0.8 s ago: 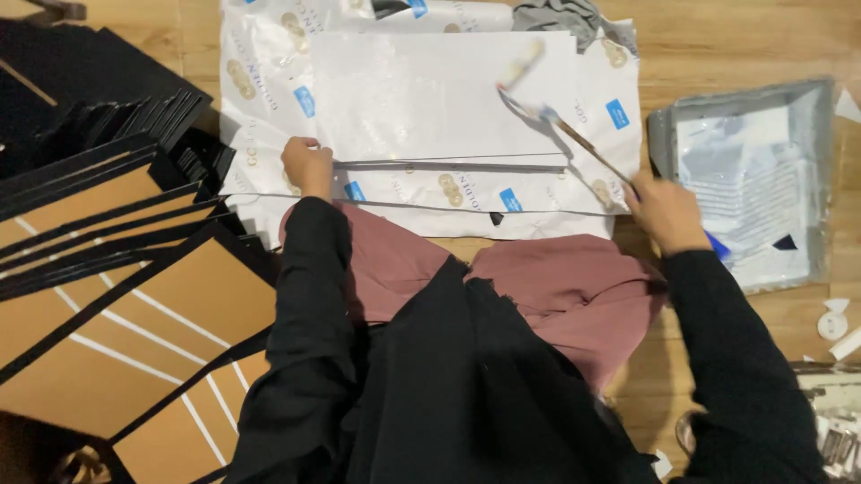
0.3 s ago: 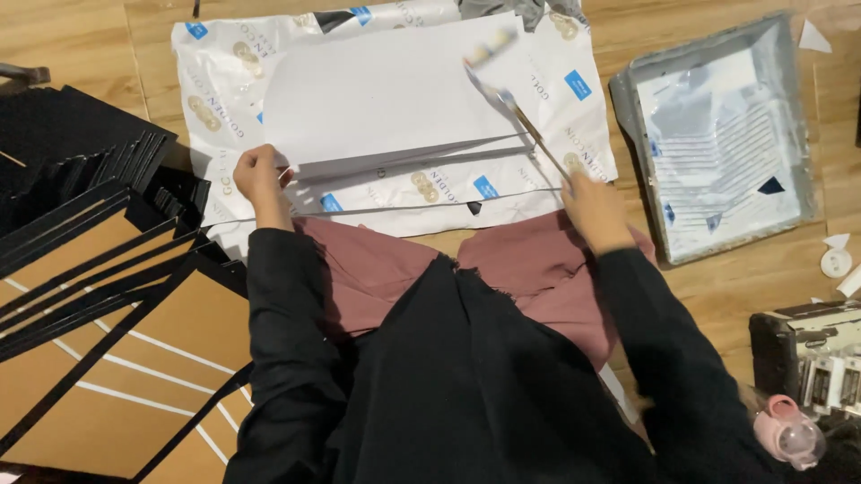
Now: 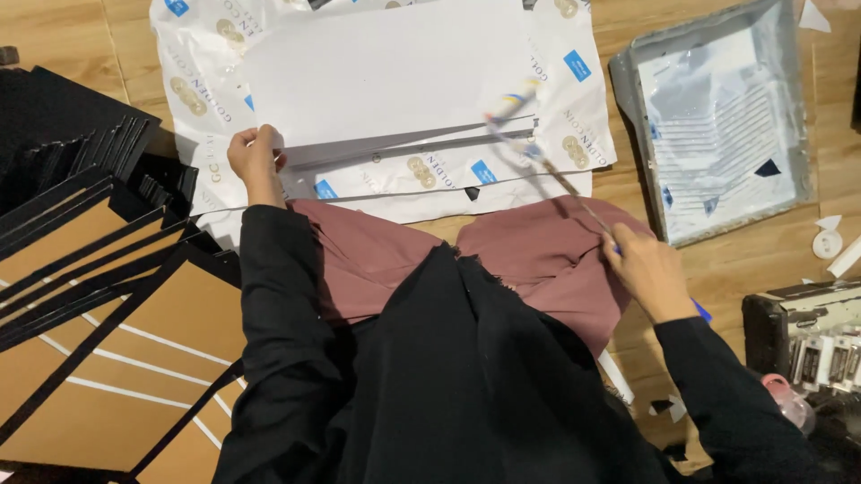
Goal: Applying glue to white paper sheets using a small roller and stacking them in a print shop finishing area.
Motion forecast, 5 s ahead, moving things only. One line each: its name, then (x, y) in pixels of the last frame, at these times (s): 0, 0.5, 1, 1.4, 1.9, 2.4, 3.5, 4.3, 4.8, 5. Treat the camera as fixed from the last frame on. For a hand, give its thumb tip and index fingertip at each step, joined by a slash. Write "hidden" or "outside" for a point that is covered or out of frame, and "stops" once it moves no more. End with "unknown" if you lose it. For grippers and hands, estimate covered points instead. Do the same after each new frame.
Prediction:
small glue roller with blue handle: (562, 181) (622, 172) (609, 140) (466, 58) (635, 33) (683, 114) (681, 163) (607, 112) (448, 107) (442, 115)
left hand: (270, 138)/(265, 136) (271, 143)/(268, 141) (261, 153)/(252, 139) (254, 131)/(248, 112) unknown
right hand: (604, 244)/(618, 246) (682, 207)/(690, 202) (671, 165)/(679, 160) (522, 76)/(539, 75) (676, 93)/(690, 106) (708, 178)/(709, 197) (706, 227)/(704, 247) (668, 128)/(690, 119) (494, 102)/(511, 89) (492, 111)/(507, 98)

